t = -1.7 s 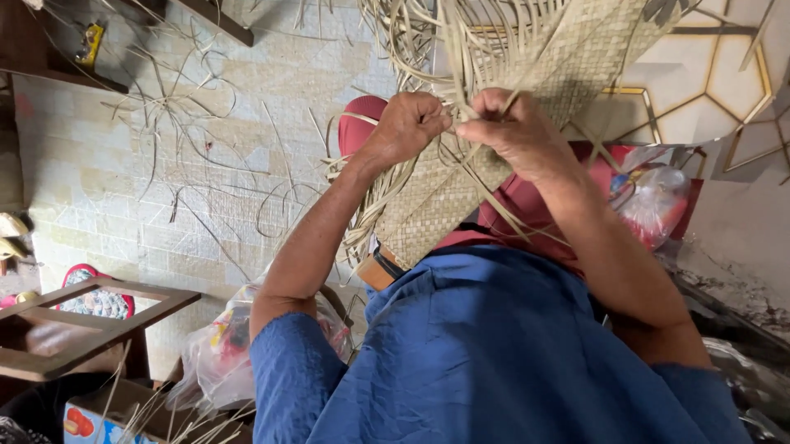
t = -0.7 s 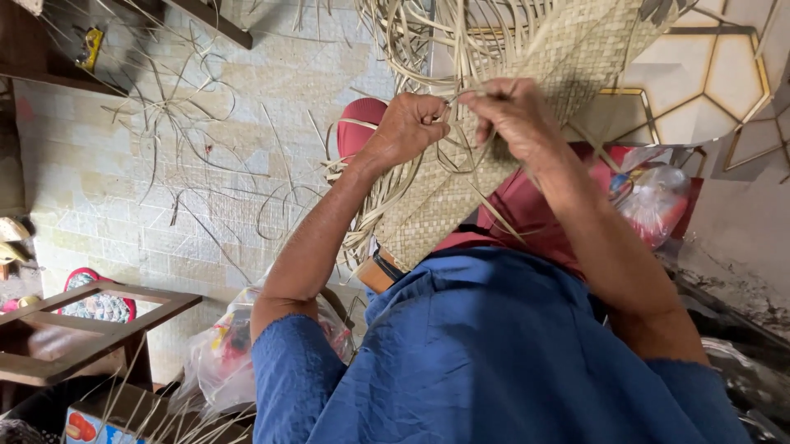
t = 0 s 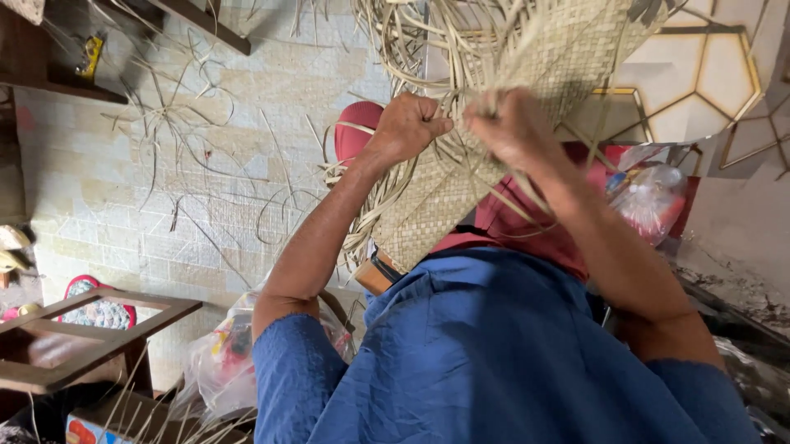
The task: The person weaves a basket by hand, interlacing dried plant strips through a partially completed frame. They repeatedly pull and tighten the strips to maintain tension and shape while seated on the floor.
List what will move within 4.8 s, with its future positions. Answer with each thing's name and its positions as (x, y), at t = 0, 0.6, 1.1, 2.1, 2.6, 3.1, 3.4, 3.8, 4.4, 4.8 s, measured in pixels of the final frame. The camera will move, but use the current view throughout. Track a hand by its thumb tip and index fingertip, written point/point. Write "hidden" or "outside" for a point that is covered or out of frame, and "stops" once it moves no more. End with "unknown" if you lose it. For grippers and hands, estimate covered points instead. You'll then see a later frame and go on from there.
left hand: (448, 127)/(426, 133) (451, 130)/(428, 131) (453, 122)/(425, 129) (462, 123)/(447, 127) (459, 117)/(448, 122) (413, 11)/(403, 50) (454, 120)/(432, 122) (459, 130)/(444, 118) (457, 128)/(447, 105) (439, 88)/(412, 86)
right hand: (456, 123)/(471, 132) (479, 102)/(469, 102) (460, 111)/(466, 119) (604, 156)/(620, 122) (478, 202)/(496, 193) (483, 195)/(495, 206) (482, 186)/(485, 187) (479, 190)/(477, 188) (465, 122)/(454, 108) (469, 113)/(466, 106)

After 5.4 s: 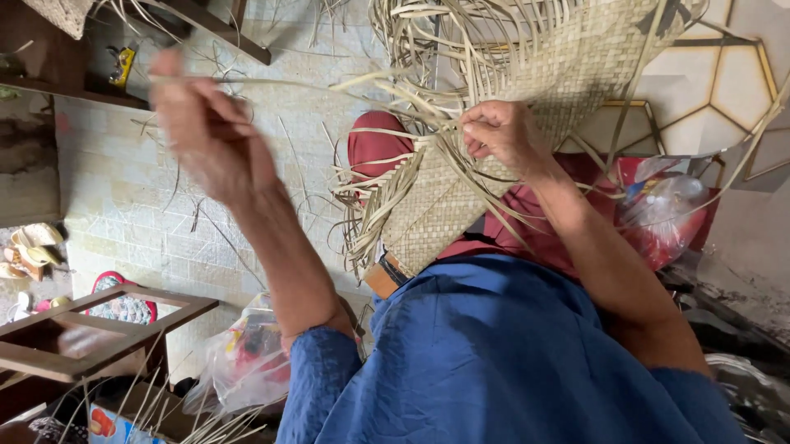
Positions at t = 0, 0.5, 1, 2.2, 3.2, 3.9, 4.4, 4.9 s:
partly woven straw basket panel: (509, 136) (510, 136) (503, 130) (488, 139) stops
long dried plant strip: (333, 86) (458, 124) (463, 116) (446, 141) (454, 136) (453, 120) (462, 151) (462, 149)
left hand: (195, 90)/(184, 80) (457, 128)/(448, 125) (453, 131)/(450, 130) (434, 152)/(435, 149) (333, 121)/(341, 127) (244, 132)/(254, 126) (451, 167)/(461, 154) (407, 143)/(407, 152)
right hand: (464, 125)/(457, 122) (488, 125)/(483, 116) (464, 125)/(455, 122) (445, 147)/(446, 142) (569, 158)/(563, 162) (656, 116)/(648, 115) (480, 161)/(486, 170) (514, 155)/(517, 154)

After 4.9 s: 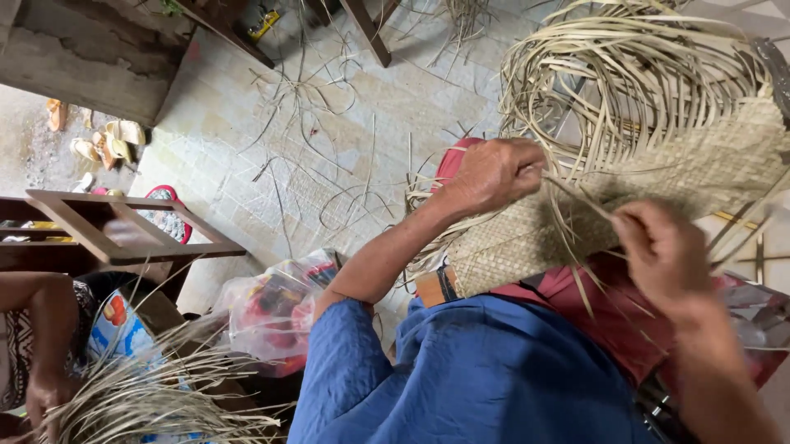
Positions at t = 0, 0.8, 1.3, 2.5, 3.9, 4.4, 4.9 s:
long dried plant strip: (580, 197) (607, 242) (611, 236) (559, 227) stops
left hand: (531, 173)/(527, 181) (593, 226)/(587, 224) (604, 231)/(601, 240) (555, 227)/(558, 226) (557, 225)/(560, 224) stops
right hand: (629, 222)/(631, 223) (626, 243)/(622, 237) (620, 239)/(616, 239) (557, 227)/(557, 231) stops

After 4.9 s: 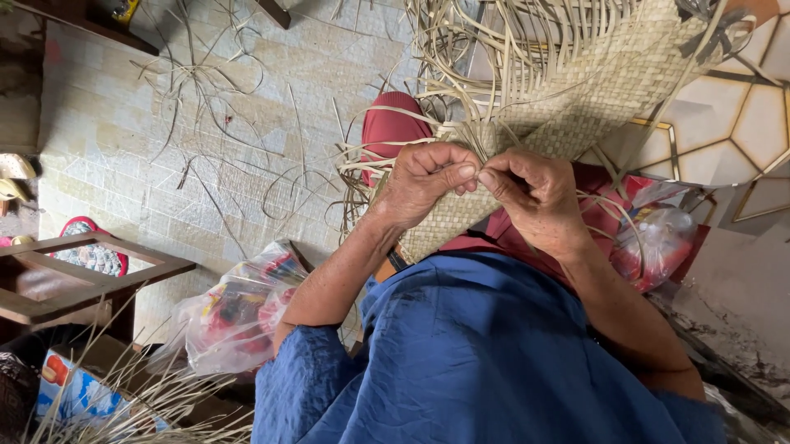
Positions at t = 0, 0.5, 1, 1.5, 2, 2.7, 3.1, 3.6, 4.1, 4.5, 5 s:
long dried plant strip: (479, 171) (478, 172) (478, 171) (478, 171) (484, 165) (491, 162) (500, 171) (488, 175) (482, 186) (475, 186) (479, 180)
left hand: (478, 168)/(481, 167) (477, 169)/(479, 166) (475, 167)/(478, 165) (477, 169)/(478, 165) (487, 162)/(490, 159) (486, 160)/(486, 166) (493, 175)/(497, 177) (481, 171)/(490, 175) (482, 187)/(487, 184) (477, 187)/(479, 184) (474, 176)/(479, 176)
right hand: (483, 173)/(482, 178) (480, 170)/(478, 174) (478, 170)/(478, 179) (479, 167)/(476, 176) (485, 163)/(480, 174) (497, 164)/(494, 174) (499, 174)/(505, 180) (491, 174)/(497, 170) (485, 185)/(490, 177) (475, 190)/(481, 181) (478, 175)/(491, 170)

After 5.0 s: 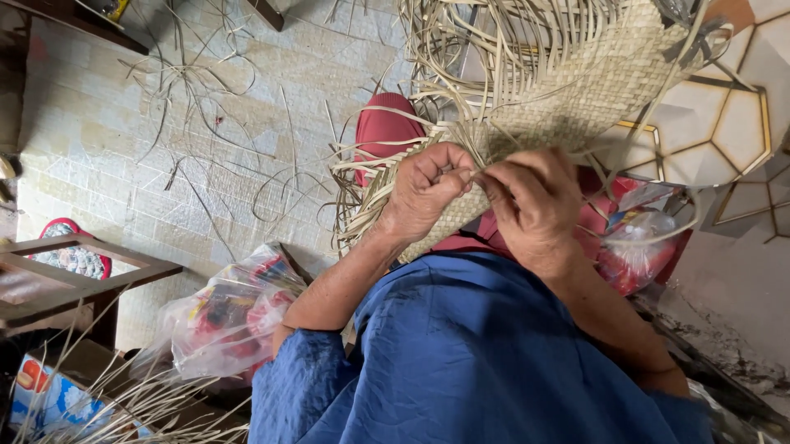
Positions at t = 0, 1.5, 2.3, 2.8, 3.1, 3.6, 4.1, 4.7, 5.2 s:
partly woven straw basket panel: (525, 128) (525, 128) (525, 128) (525, 128) (525, 128) (525, 128) (522, 121) (517, 114) (524, 119)
long dried plant strip: (476, 175) (534, 186) (601, 190) (644, 182) hidden hidden hidden hidden hidden
left hand: (471, 172)/(475, 172) (506, 202)/(498, 211) (454, 223)/(449, 225) (410, 218)/(406, 218) (312, 160)/(318, 161) (310, 105)/(293, 86) (469, 121)/(446, 109) (455, 125)/(460, 123) (445, 124)/(454, 130)
right hand: (476, 170)/(488, 165) (568, 160)/(565, 163) (755, 161)/(751, 170) outside unknown

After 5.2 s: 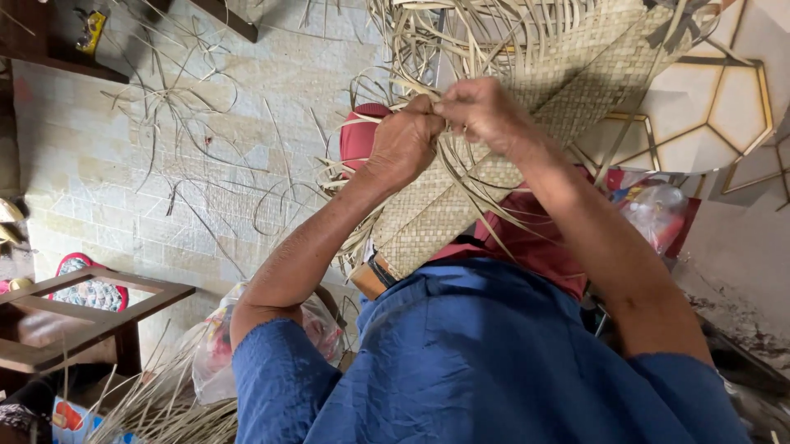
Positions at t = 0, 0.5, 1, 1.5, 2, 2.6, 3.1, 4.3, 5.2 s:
left hand: (426, 137)/(436, 142) (440, 136)/(432, 143) (448, 141)/(442, 140) (448, 144)/(441, 141) (446, 134)/(440, 144) (451, 133)/(434, 139) (453, 137)/(438, 142) (460, 134)/(441, 137) (463, 131)/(436, 130)
right hand: (444, 110)/(449, 120) (454, 160)/(459, 159) (454, 153)/(454, 155) (468, 126)/(454, 119) (458, 123)/(455, 122) (463, 155)/(469, 172) (472, 132)/(472, 136) (469, 151)/(479, 159) (476, 119)/(477, 119)

